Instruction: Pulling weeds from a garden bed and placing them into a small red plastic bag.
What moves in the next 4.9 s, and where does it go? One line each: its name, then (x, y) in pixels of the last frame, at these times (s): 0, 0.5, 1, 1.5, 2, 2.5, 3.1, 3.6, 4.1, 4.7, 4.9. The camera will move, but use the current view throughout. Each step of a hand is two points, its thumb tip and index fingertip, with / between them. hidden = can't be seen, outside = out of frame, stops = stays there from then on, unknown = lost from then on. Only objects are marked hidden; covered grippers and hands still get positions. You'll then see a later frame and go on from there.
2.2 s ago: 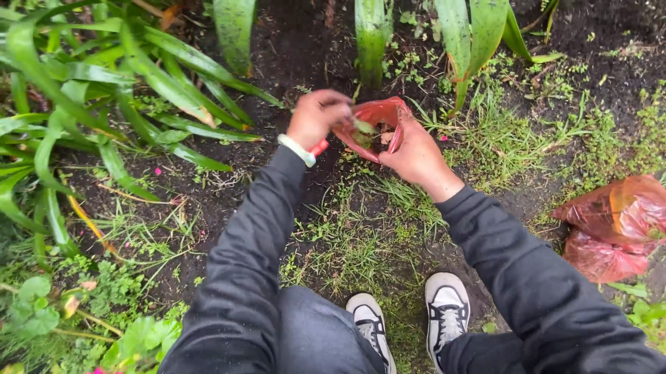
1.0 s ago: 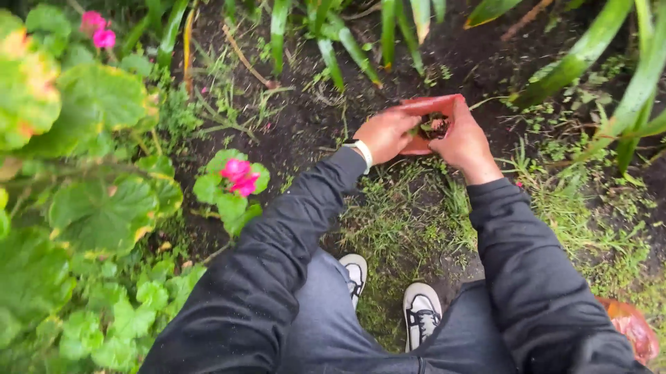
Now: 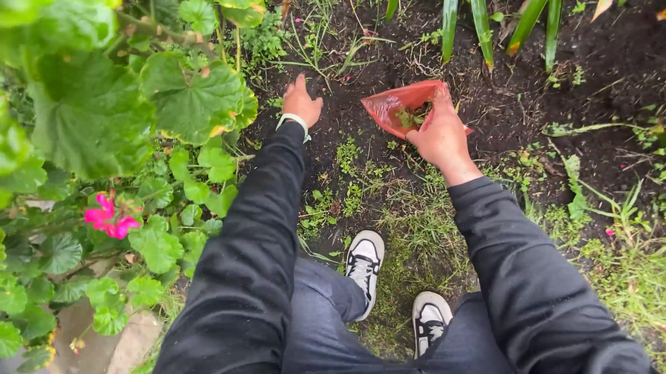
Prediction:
small open red plastic bag: (406, 109) (423, 92) (404, 79) (409, 86) (419, 87) (427, 92) (425, 90) (446, 86) (525, 108) (650, 185) (654, 159)
clump of long grassy weeds: (326, 64) (326, 64) (326, 64) (353, 55) (364, 78) (380, 37) (373, 51) outside (567, 72) (649, 108) (641, 133)
left hand: (320, 99)/(301, 76) (344, 99)/(325, 68) (353, 81)/(335, 51) (345, 72)/(344, 75) (364, 105)/(365, 106) (360, 53)/(375, 17) (364, 76)/(367, 74) outside (530, 110)/(553, 108) (632, 145)/(622, 144) (623, 176)/(623, 167)
right hand: (412, 134)/(442, 91) (427, 119)/(453, 77) (413, 105)/(437, 73) (412, 112)/(435, 81) (422, 117)/(441, 80) (435, 117)/(463, 82) (432, 114)/(461, 80) (451, 107)/(466, 72) (508, 132)/(555, 84) (616, 216)/outside (621, 209)/outside

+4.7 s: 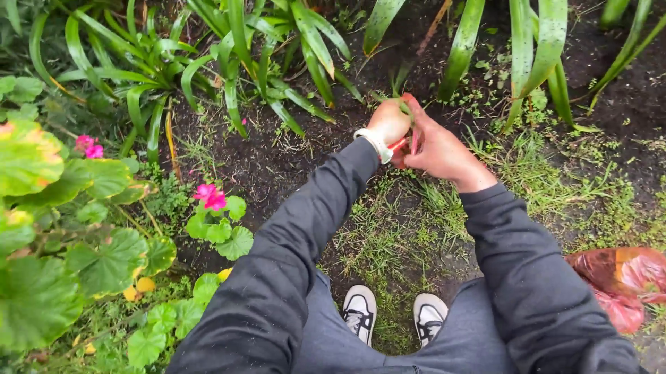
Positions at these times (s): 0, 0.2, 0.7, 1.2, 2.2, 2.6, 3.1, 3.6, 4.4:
small open red plastic bag: (408, 140) (403, 126) (398, 129) (400, 116) (342, 131) (335, 132) (305, 50) (311, 55) (312, 72)
clump of long grassy weeds: (401, 98) (405, 112) (397, 127) (400, 116) hidden hidden hidden hidden hidden
left hand: (415, 118)/(415, 120) (422, 137)/(423, 131) (393, 78)/(407, 91) (346, 78)/(383, 86) (311, 137)/(279, 113) (298, 113)/(269, 75) (305, 95)/(290, 56) (281, 68)/(294, 48) (280, 42)/(282, 31)
right hand: (408, 167)/(407, 102) (413, 160)/(422, 102) (409, 144)/(422, 92) (408, 134)/(427, 80) (359, 139)/(346, 102) (343, 120)/(323, 85) (311, 67)/(298, 15) (322, 55)/(310, 17) (314, 55)/(305, 42)

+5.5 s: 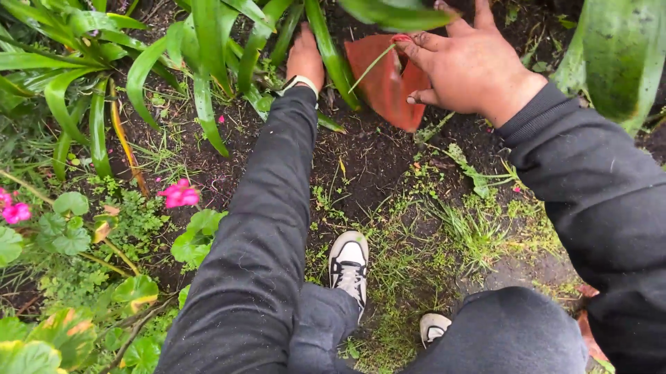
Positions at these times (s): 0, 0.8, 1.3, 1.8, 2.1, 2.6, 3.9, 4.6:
small open red plastic bag: (387, 79) (393, 152) outside hidden hidden hidden hidden hidden
left hand: (306, 58)/(302, 22) (319, 136)/(304, 130) unknown
right hand: (415, 100)/(399, 40) (411, 135)/(413, 127) outside unknown

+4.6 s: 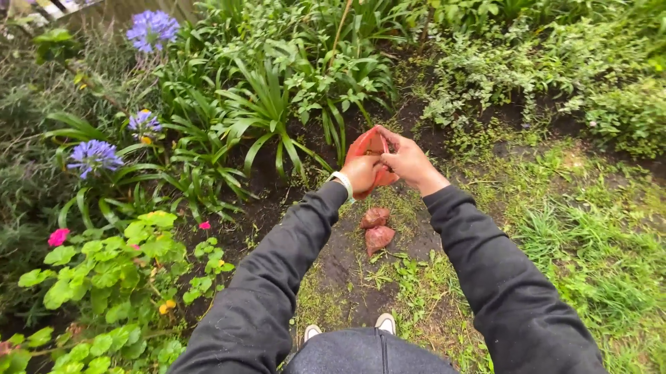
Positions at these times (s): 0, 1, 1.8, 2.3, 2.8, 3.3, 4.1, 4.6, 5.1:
small open red plastic bag: (371, 156) (467, 171) (512, 141) (585, 97) (590, 72) (551, 40) (528, 9) (513, 26) (489, 31)
left hand: (381, 170)/(381, 163) (443, 155)/(443, 152) (503, 108)/(502, 106) (575, 81)/(563, 84) (578, 39)/(573, 41) (534, 25)/(526, 30) (504, 7)/(498, 9) (491, 23)/(488, 24) (472, 36)/(469, 36)
right hand: (385, 158)/(380, 125) (498, 173)/(497, 163) (561, 142)/(557, 141) (615, 90)/(613, 87) (622, 75)/(622, 60) (576, 36)/(579, 39) outside (520, 10)/(518, 11) (504, 17)/(502, 19)

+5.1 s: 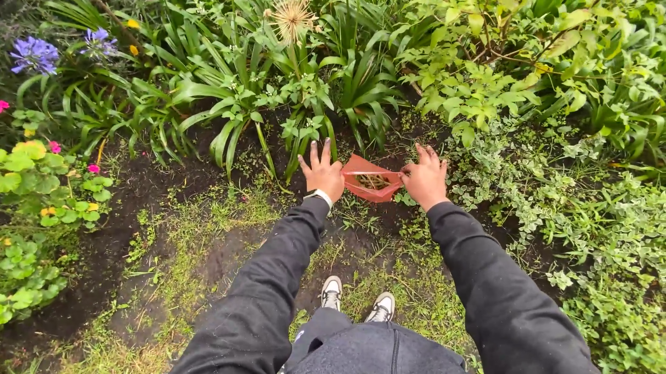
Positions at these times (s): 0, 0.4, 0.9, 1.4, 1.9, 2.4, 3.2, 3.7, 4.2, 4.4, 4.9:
small open red plastic bag: (370, 180) (371, 186) (366, 170) (361, 137) (359, 131) (353, 132) (348, 139) (346, 143) (351, 141) stops
left hand: (339, 175)/(339, 171) (340, 177)/(339, 173) (341, 163)/(340, 161) (339, 136)/(336, 133) (341, 122)/(340, 124) (342, 132)/(340, 131) (335, 137)/(332, 138) (335, 140)/(333, 141) (343, 137)/(342, 137) stops
right hand: (401, 174)/(405, 173) (396, 173)/(401, 171) (391, 159)/(396, 159) (386, 131)/(390, 131) (376, 125)/(378, 123) (363, 124)/(365, 122) (356, 130)/(357, 129) (354, 132)/(356, 131) (358, 132)/(359, 128) (360, 126)/(361, 116) (362, 129)/(363, 122)

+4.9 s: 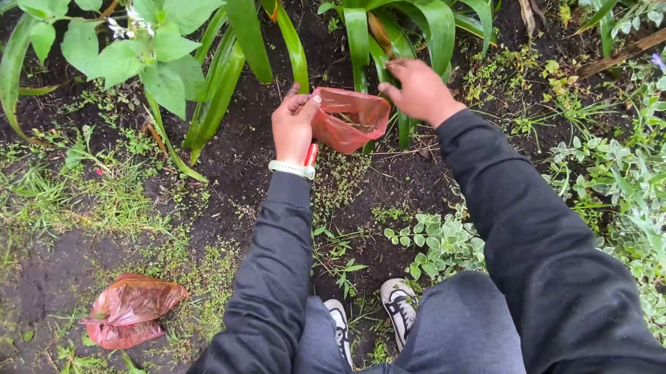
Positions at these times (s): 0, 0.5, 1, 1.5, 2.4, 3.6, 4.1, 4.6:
small open red plastic bag: (349, 118) (344, 118) (343, 120) (349, 126) (339, 132) (355, 139) (355, 132) (386, 109)
left hand: (319, 97)/(319, 101) (314, 96)/(316, 98) (315, 98)/(316, 99) (330, 105)/(331, 113) (324, 123)/(321, 127) (340, 121)/(339, 124) (335, 111)/(334, 112) (359, 52)/(360, 59)
right hand: (378, 86)/(388, 65) (371, 82)/(382, 57) (371, 79)/(362, 85) (386, 100)/(396, 79) (416, 98)/(422, 98) (420, 98)/(429, 98) unknown

